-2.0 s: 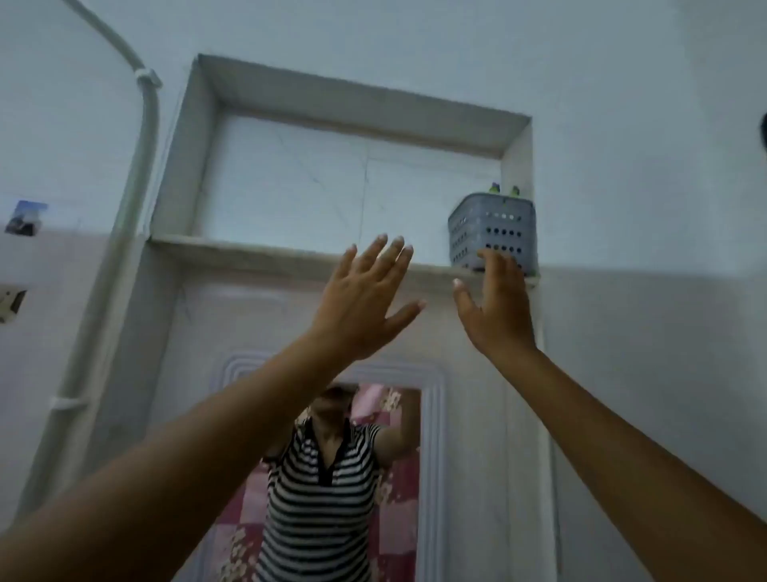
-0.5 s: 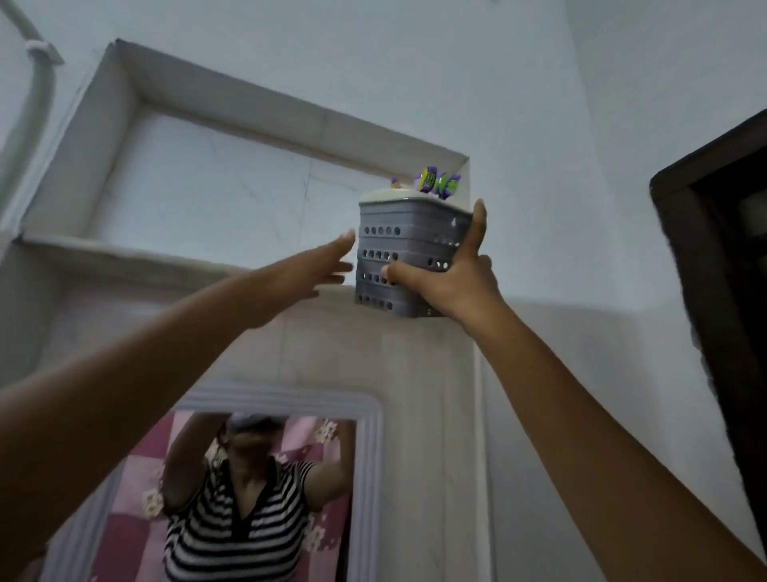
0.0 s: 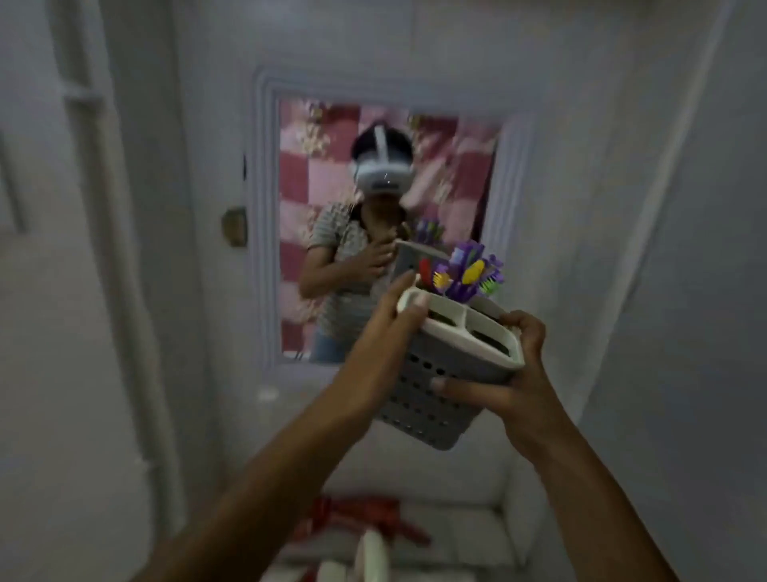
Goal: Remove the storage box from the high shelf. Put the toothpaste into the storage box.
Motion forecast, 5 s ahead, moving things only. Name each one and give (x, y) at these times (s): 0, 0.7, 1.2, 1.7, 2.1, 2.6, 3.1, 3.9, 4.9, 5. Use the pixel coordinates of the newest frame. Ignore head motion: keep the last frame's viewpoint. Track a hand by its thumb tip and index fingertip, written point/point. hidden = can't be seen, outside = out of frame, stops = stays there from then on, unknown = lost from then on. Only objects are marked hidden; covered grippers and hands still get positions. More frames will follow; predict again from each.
gray perforated storage box: (448, 364) outside outside outside outside outside outside outside stops
wide red toothpaste tube: hidden (275, 514) (280, 516) (363, 439) (468, 490) (470, 561) (464, 565) stops
red and purple toothpaste tube: hidden (306, 496) (306, 496) (306, 496) (306, 496) (306, 496) (303, 494) (362, 452) outside outside
left hand: (429, 296)/(426, 271) (284, 541)/(294, 533) (283, 542)/(298, 516) (386, 461)/(394, 431) (472, 511)/(495, 522) (480, 538)/(484, 531) (294, 504)/(302, 492) (373, 475)/(356, 445) outside/(408, 559) (423, 574)/(411, 548)
right hand: (447, 408)/(494, 329) outside/(474, 531) outside/(465, 544) outside/(460, 548) outside/(475, 546) outside/(458, 562) outside outside/(456, 569) unknown

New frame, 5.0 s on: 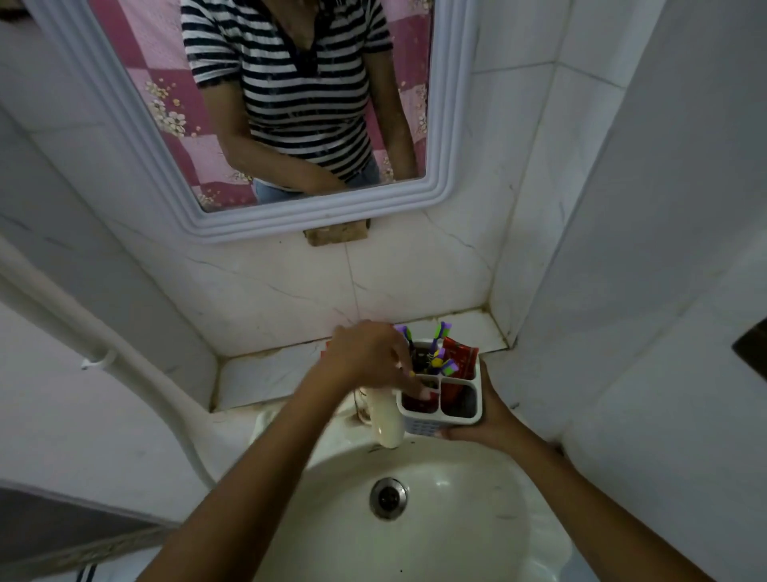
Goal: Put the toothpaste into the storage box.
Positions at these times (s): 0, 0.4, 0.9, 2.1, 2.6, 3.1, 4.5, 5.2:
red toothpaste tube: (302, 427) (302, 427) (302, 427) (298, 436) (317, 305) (468, 329) hidden hidden
red toothpaste tube: (379, 343) (379, 343) (379, 343) (379, 343) (379, 343) (379, 343) (395, 263) (448, 405)
left hand: (422, 386)/(407, 369) (347, 353)/(349, 346) (338, 360)/(345, 334) (313, 428)/(308, 412) (332, 310)/(317, 289) (478, 341)/(461, 316) (388, 255)/(386, 250) (446, 321)/(436, 321)
right hand: (442, 434)/(449, 371) (446, 438)/(462, 358) unknown

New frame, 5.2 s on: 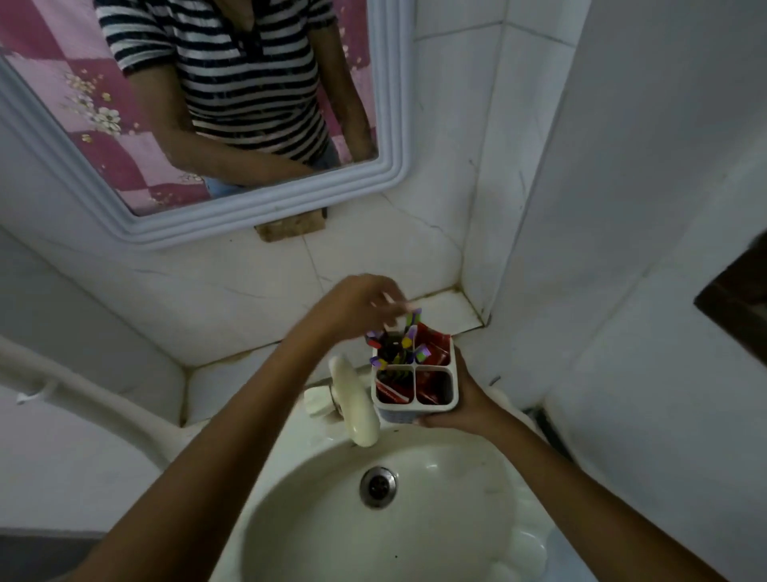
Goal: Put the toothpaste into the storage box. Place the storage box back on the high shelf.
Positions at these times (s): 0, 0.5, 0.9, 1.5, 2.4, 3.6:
red toothpaste tube: (337, 330) (341, 329) (326, 287) (432, 374) hidden hidden
left hand: (414, 309)/(405, 309) (339, 344)/(334, 327) (344, 306)/(328, 285) (435, 384)/(441, 348) unknown
right hand: (420, 423)/(425, 360) (420, 424)/(425, 364) (419, 430)/(431, 350) (414, 424)/(435, 342) unknown

